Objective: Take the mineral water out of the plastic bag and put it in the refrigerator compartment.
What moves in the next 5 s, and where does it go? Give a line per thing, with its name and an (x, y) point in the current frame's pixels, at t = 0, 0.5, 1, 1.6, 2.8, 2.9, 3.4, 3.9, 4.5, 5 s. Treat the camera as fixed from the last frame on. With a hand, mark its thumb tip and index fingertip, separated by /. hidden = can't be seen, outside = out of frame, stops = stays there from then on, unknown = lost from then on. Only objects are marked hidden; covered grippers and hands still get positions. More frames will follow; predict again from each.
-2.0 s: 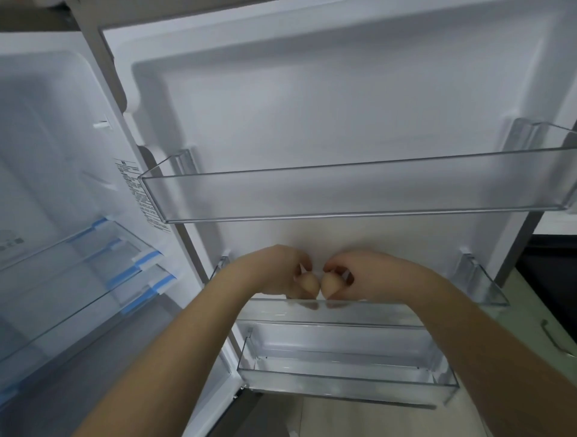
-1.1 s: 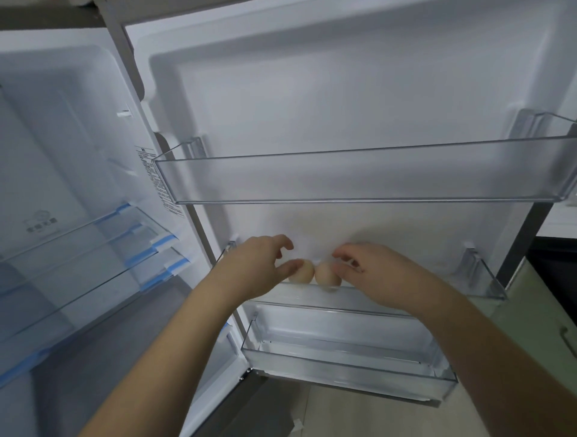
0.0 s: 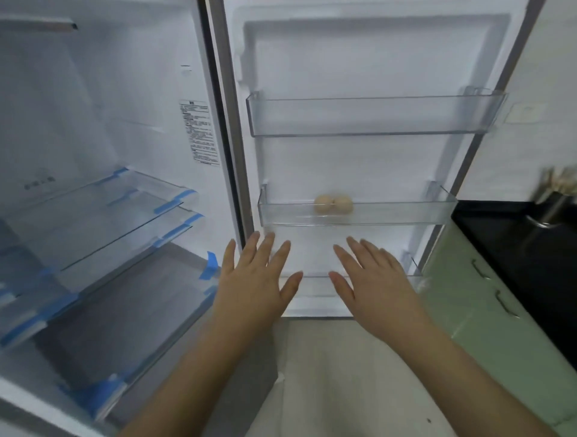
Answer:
left hand: (304, 269)/(289, 233) (406, 320)/(389, 274) outside unknown
right hand: (334, 267)/(342, 258) (431, 335)/(434, 310) outside unknown

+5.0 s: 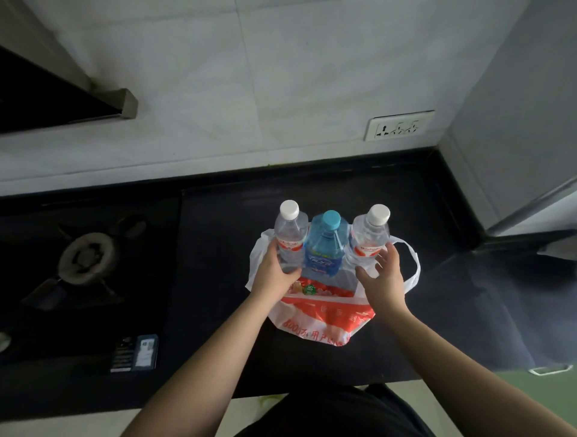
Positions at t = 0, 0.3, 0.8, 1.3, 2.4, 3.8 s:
clear water bottle with red and white label: (290, 236) (291, 235) (276, 241) (245, 260) (35, 388) hidden
clear water bottle with red and white label: (369, 239) (369, 238) (373, 237) (377, 260) (257, 334) hidden
left hand: (303, 267)/(286, 238) (311, 256)/(297, 240) (298, 262)/(286, 245) (277, 287)/(271, 254) (66, 371)/(155, 334) unknown
right hand: (356, 268)/(380, 241) (349, 260)/(370, 233) (350, 257)/(370, 241) (358, 281)/(373, 257) (264, 308)/(232, 306) unknown

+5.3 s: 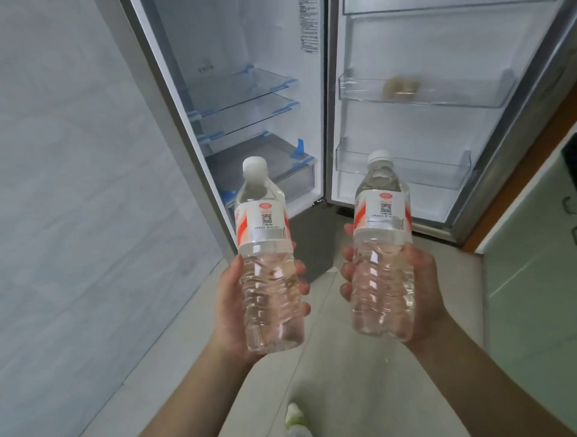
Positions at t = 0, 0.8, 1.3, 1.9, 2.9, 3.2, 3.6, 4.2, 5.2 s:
clear water bottle with red and white label: (267, 257) (217, 140) (254, 85) (234, 81) (208, 45) (207, 51) (206, 47) (205, 53) (204, 55)
clear water bottle with red and white label: (382, 248) (282, 137) (305, 93) (270, 74) (233, 36) (236, 46) (227, 46) (224, 50) (231, 50)
left hand: (260, 253)/(307, 251) (215, 144)/(248, 149) (250, 90)/(269, 101) (240, 87)/(244, 103) (224, 55)/(210, 52) (221, 64)/(204, 55) (219, 62)/(206, 50) (218, 67)/(202, 62) (222, 91)/(208, 83)
right hand: (400, 246)/(342, 227) (286, 132)/(270, 145) (311, 86)/(292, 102) (273, 66)/(260, 85) (227, 45)/(228, 39) (230, 56)/(232, 49) (222, 53)/(224, 46) (223, 58)/(221, 49) (233, 61)/(239, 58)

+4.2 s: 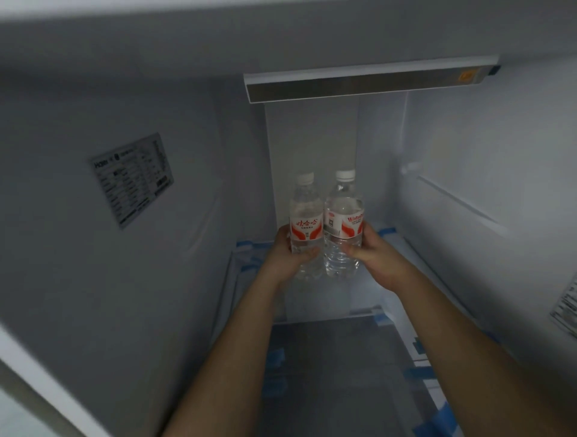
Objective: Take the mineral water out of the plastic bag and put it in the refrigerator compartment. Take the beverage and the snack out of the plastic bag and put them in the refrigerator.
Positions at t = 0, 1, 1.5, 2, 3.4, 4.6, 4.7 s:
clear water bottle with red and white label: (307, 227) (299, 238) (299, 238) (299, 238) hidden hidden hidden
clear water bottle with red and white label: (343, 225) (355, 233) (355, 233) (355, 233) hidden hidden hidden
left hand: (322, 249)/(302, 228) (308, 311)/(290, 278) (317, 360)/(300, 315) outside/(324, 405) unknown
right hand: (335, 242)/(341, 217) (350, 260)/(368, 243) (391, 347)/(394, 317) outside/(404, 407) unknown

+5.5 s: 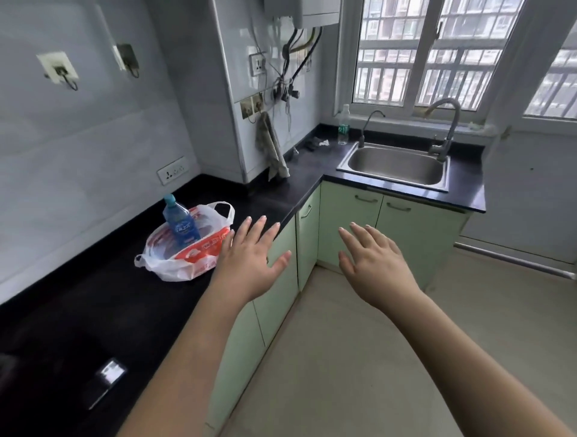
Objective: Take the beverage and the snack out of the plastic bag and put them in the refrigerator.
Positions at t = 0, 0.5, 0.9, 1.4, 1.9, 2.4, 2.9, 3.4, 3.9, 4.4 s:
white and red plastic bag: (188, 250) (188, 250) (188, 250) (188, 250) (188, 250) (188, 250) (199, 244) (198, 239) (198, 230) (200, 227)
left hand: (287, 248)/(275, 217) (290, 213)/(275, 194) (251, 219)/(233, 204) (203, 226)/(187, 217) (199, 233)/(187, 227) (201, 248)/(188, 245) (207, 256)/(200, 261) (204, 258)/(199, 262) (192, 237)/(185, 235) (198, 217)/(166, 223)
right hand: (340, 250)/(342, 222) (325, 207)/(322, 189) (283, 205)/(277, 189) (222, 209)/(219, 206) (208, 223)/(202, 217) (209, 237)/(202, 236) (218, 254)/(213, 252) (218, 251)/(215, 250) (205, 241)/(201, 243) (204, 258)/(198, 241)

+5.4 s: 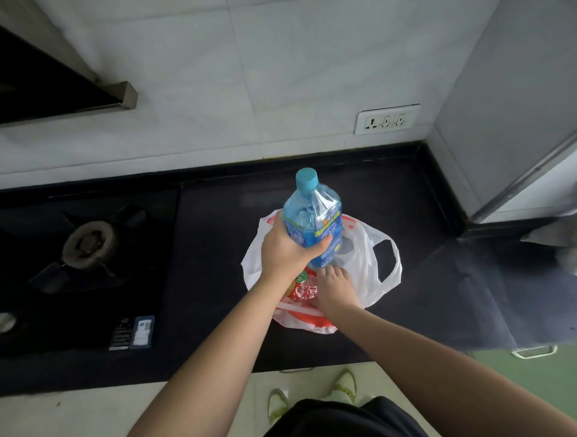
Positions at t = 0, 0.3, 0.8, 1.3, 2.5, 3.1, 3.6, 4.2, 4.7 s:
blue beverage bottle: (313, 218) (281, 225) (237, 254) (207, 268) (151, 397) outside hidden hidden hidden
red snack packet: (304, 287) (301, 286) (301, 279) (324, 269) (326, 361) outside outside hidden hidden
left hand: (330, 234)/(299, 208) (291, 237)/(261, 214) (219, 251)/(233, 231) (171, 258)/(214, 246) (98, 410)/(167, 353) unknown
right hand: (310, 294)/(316, 262) (321, 275)/(319, 268) (320, 267)/(314, 255) (355, 258)/(350, 256) (338, 318)/(329, 306) outside outside unknown

